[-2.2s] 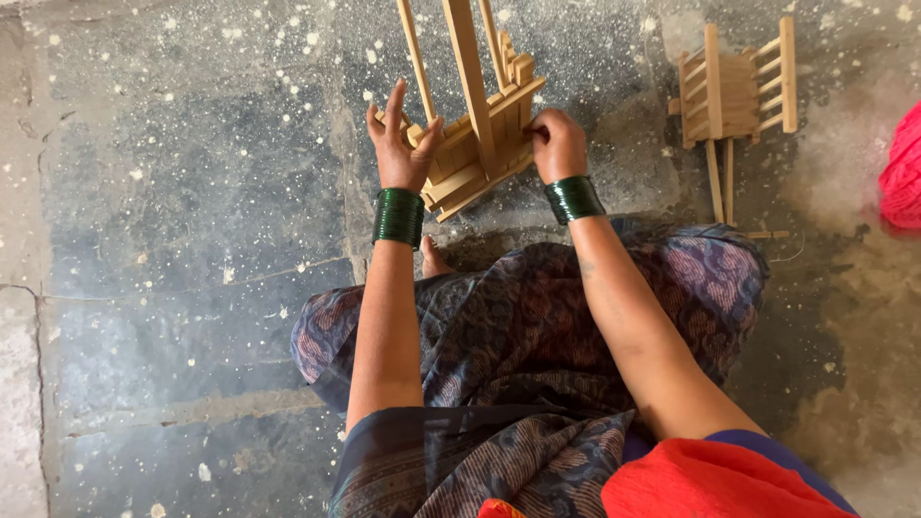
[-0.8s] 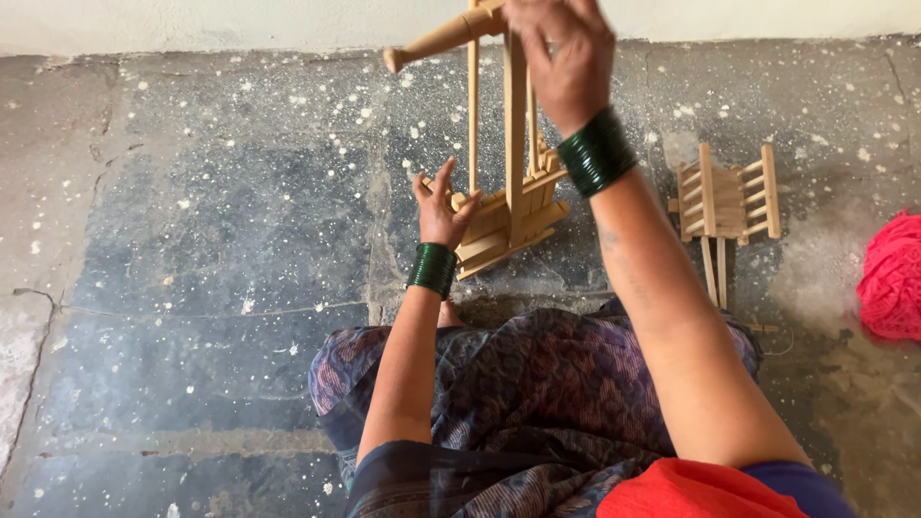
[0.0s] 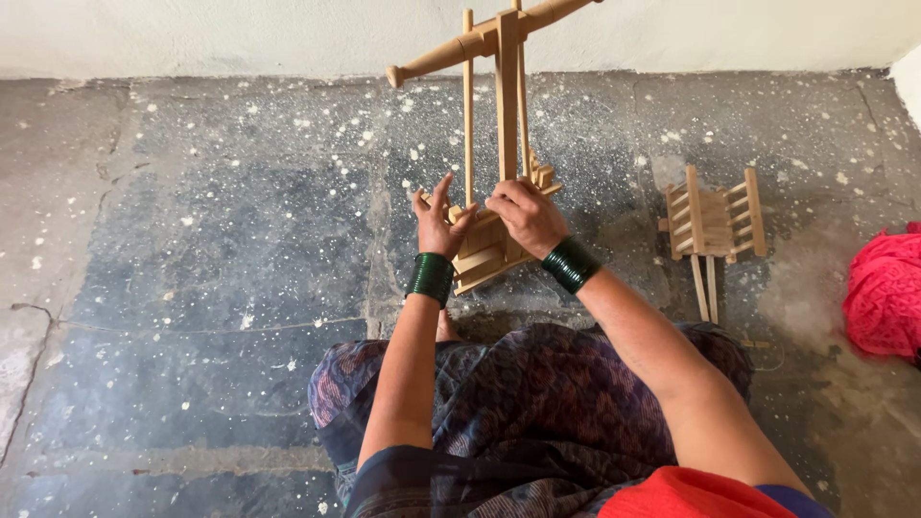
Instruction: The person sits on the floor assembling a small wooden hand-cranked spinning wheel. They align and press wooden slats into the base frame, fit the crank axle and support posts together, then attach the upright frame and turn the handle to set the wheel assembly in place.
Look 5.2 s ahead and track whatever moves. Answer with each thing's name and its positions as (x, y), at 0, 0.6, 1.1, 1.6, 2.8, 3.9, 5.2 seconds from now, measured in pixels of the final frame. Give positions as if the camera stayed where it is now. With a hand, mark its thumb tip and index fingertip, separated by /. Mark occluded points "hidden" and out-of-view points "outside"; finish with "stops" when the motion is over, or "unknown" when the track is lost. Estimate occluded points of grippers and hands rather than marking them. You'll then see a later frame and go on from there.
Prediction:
large wooden model cart with yoke: (507, 155) (512, 164) (510, 166) (519, 171) (513, 164) (512, 181) (507, 179)
left hand: (481, 206)/(447, 168) (483, 211)/(450, 173) (482, 216)/(449, 177) (486, 222)/(453, 184) (483, 222)/(456, 179) stops
right hand: (496, 198)/(491, 200) (500, 166)/(498, 169) (523, 153)/(521, 154) (543, 115)/(543, 108) (532, 202)/(531, 199) (548, 122)/(533, 120) (536, 174)/(531, 166)

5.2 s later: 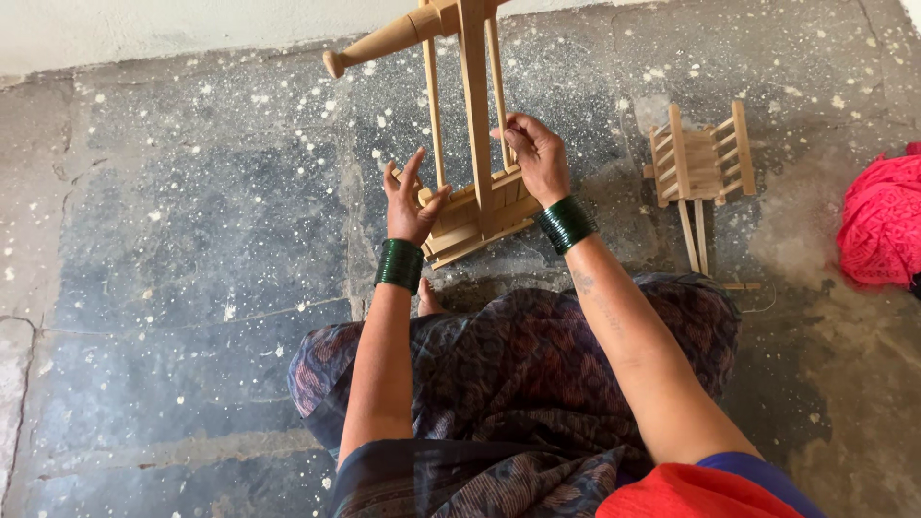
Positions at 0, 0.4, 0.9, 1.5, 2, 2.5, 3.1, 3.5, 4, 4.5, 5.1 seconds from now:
large wooden model cart with yoke: (479, 137) (484, 133) (484, 136) (485, 129) (485, 135) (479, 135) (470, 137) (454, 166) (450, 159) (447, 168) (454, 142)
left hand: (453, 190)/(419, 149) (456, 192)/(422, 151) (456, 190)/(423, 148) (457, 189)/(422, 145) (458, 187)/(420, 143) (456, 186)/(412, 137) (449, 173)/(378, 137) (441, 181)/(395, 160) (432, 186)/(407, 176) (430, 183)/(406, 172) (425, 180)/(405, 174)
right hand: (507, 129)/(501, 120) (507, 77)/(499, 68) (526, 72)/(527, 63) (473, 166)/(470, 161) (474, 190)/(474, 189) (468, 175)/(469, 171) (460, 164)/(463, 164) (450, 162)/(456, 165) (452, 168)/(455, 168) (449, 165)/(451, 167) (517, 120)/(518, 118)

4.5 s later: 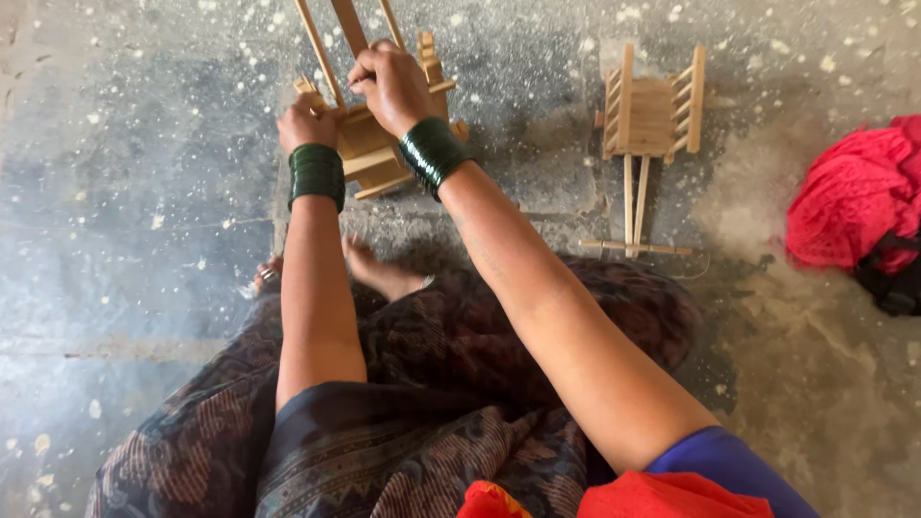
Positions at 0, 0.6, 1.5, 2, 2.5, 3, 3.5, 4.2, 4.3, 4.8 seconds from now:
large wooden model cart with yoke: (367, 86) (385, 61) (397, 51) (399, 57) stops
small dark piece of sandpaper: hidden (443, 32) (458, 55) (449, 57) (447, 64) (464, 67) (454, 56) (453, 54) hidden hidden
left hand: (347, 100)/(322, 86) (351, 101)/(332, 92) (352, 92)/(338, 73) stops
right hand: (352, 77)/(353, 79) (441, 38)/(443, 37) (462, 56)/(459, 52) (452, 58)/(448, 56) (448, 62)/(447, 62) (465, 65)/(467, 65) (461, 52)/(458, 55) (458, 48)/(456, 50) (455, 48)/(452, 49) (422, 24)/(422, 22)

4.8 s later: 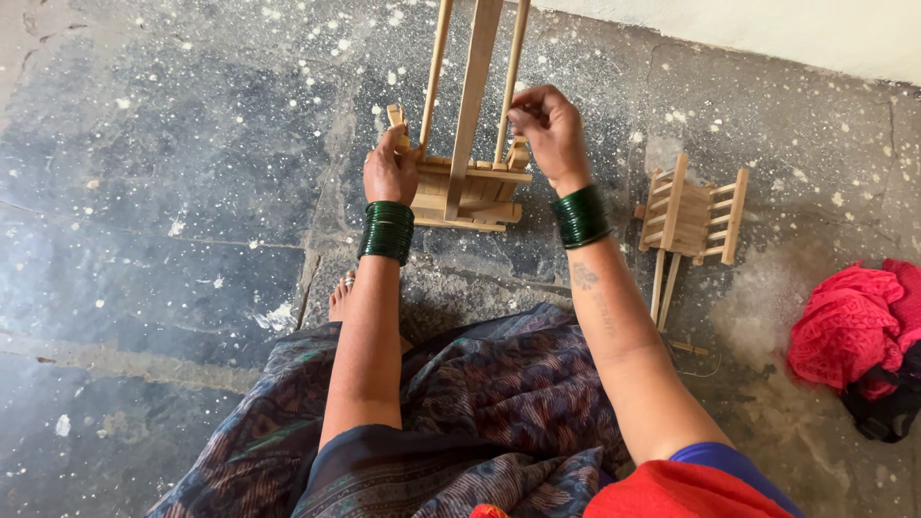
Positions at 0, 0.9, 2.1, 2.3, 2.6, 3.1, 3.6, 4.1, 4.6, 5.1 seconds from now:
large wooden model cart with yoke: (465, 127) (466, 124) (462, 123) (462, 122) (467, 126) (465, 118) (468, 112) stops
left hand: (413, 148)/(405, 130) (413, 152)/(403, 132) (410, 154)/(400, 131) (407, 157)/(402, 128) (407, 169)/(405, 107) (479, 140)/(445, 105) (467, 113)/(472, 117) (476, 109)/(480, 111) (472, 111)/(471, 103) (471, 108)/(471, 105)
right hand: (514, 110)/(514, 108) (523, 49)/(521, 45) (671, 3)/outside outside outside outside outside (485, 34)/(487, 29) (481, 81)/(461, 77) (466, 102)/(459, 97)

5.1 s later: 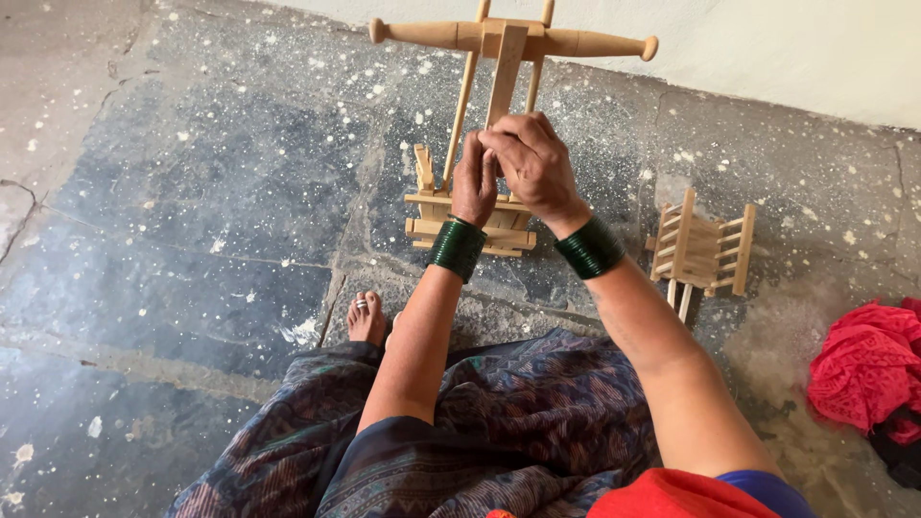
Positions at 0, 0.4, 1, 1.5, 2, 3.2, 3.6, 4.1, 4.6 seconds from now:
small dark piece of sandpaper: hidden hidden hidden hidden hidden hidden (594, 48) (602, 52) (534, 18)
right hand: (487, 139)/(480, 134) (500, 82)/(489, 76) (469, 41)/(462, 55) (392, 28)/(396, 37) (414, 25)/(423, 41) unknown

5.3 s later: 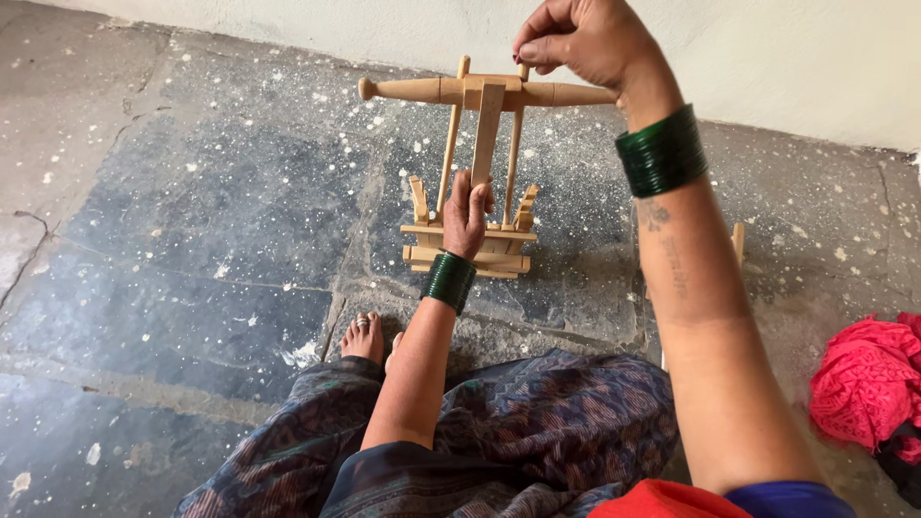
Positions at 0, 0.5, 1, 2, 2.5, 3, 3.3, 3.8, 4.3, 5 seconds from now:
small dark piece of sandpaper: (518, 59) (474, 59) hidden hidden hidden hidden hidden hidden hidden (518, 160)
right hand: (522, 46)/(520, 44) (478, 43)/(472, 41) (468, 47)/(465, 43) (471, 62)/(472, 67) (383, 70)/(365, 70) (339, 84)/(367, 84) (338, 79)/(362, 83) (330, 62)/(359, 66) (503, 48)/(481, 62) (523, 164)/(522, 161)

